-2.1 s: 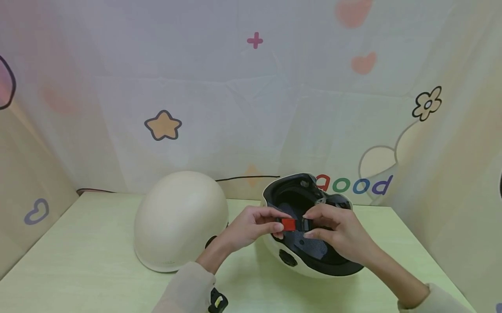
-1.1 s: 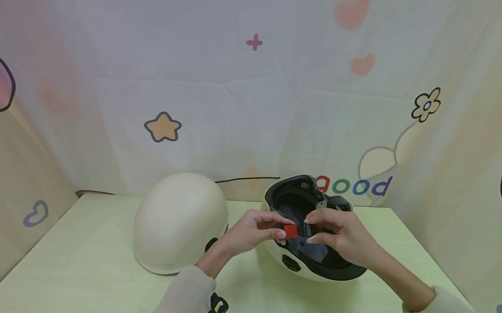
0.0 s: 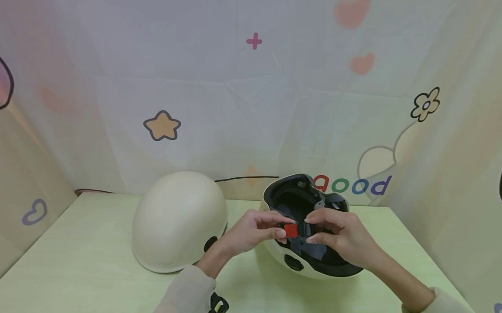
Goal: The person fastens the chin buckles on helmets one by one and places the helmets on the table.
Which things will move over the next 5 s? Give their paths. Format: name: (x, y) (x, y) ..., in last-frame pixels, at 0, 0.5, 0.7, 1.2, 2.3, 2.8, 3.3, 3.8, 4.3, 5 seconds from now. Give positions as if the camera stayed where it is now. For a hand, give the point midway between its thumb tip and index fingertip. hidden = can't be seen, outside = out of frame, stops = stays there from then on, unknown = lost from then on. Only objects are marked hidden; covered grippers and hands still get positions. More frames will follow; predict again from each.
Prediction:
left hand: (289, 223) (287, 220) (288, 223) (287, 225) (290, 219) (288, 217) (274, 219) (270, 221) (264, 223) (267, 227)
right hand: (306, 228) (307, 225) (307, 226) (305, 229) (304, 226) (305, 223) (309, 229) (308, 230) (304, 230) (280, 244)

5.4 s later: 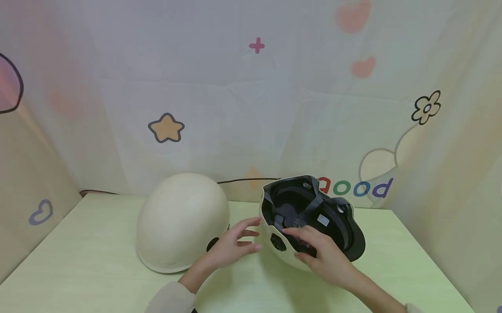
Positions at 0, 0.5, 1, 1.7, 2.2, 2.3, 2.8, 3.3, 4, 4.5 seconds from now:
right hand: (289, 238) (298, 221) (313, 201) (321, 202) (322, 205) (323, 204) (346, 200) (352, 203) (357, 211) (356, 220)

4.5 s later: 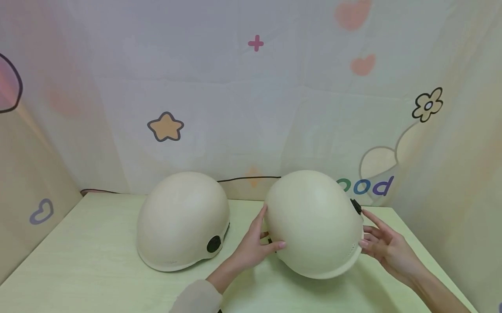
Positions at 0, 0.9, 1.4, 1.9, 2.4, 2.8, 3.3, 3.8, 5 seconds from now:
left hand: (276, 216) (283, 221) (281, 223) (254, 218) (204, 207) (165, 200) (156, 211) (154, 218) (157, 218)
right hand: (356, 218) (348, 237) (347, 239) (349, 225) (320, 218) (293, 218) (255, 235) (231, 239) (234, 227)

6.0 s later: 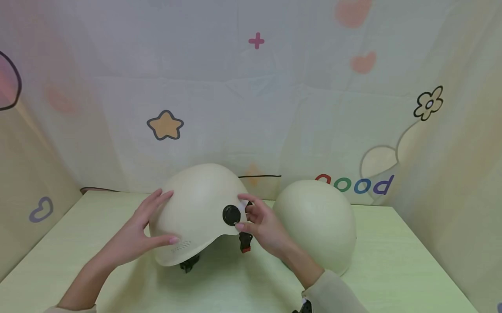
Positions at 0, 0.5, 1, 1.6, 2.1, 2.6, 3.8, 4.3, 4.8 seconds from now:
cream helmet with chin strap: (199, 214) (204, 210) (209, 211) (211, 215) (214, 221) (215, 225) (216, 226) (212, 225) (202, 217)
left hand: (183, 211) (201, 216) (206, 216) (212, 215) (215, 210) (212, 210) (207, 206) (199, 204) (177, 198)
right hand: (240, 208) (245, 200) (249, 195) (249, 190) (246, 183) (243, 181) (237, 185) (248, 190) (252, 224)

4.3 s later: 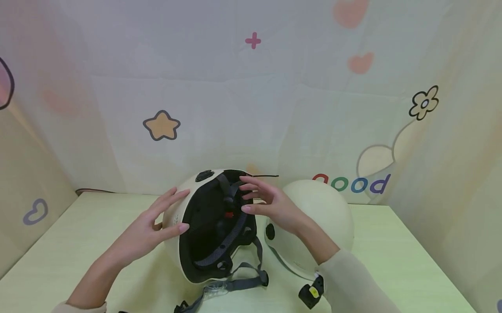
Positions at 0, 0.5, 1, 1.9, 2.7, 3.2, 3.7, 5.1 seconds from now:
cream helmet with chin strap: (209, 225) (199, 218) (195, 210) (191, 206) (189, 206) (186, 208) stops
left hand: (196, 204) (173, 198) (162, 203) (161, 208) (161, 210) (159, 215) (154, 217) (157, 211)
right hand: (245, 190) (249, 224) (248, 234) (243, 249) (236, 267) (247, 255) (254, 235) (238, 219)

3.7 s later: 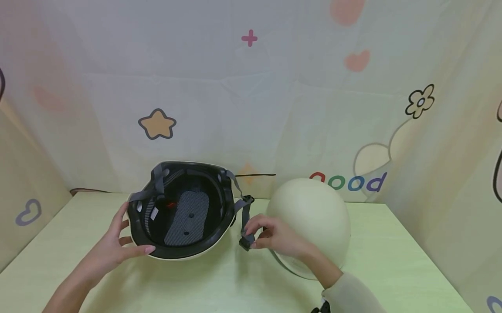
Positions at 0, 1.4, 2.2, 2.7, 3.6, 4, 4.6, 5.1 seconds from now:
left hand: (150, 217) (153, 211) (170, 200) (170, 204) (166, 191) (167, 196) (167, 209) (165, 208)
right hand: (251, 234) (235, 219) stops

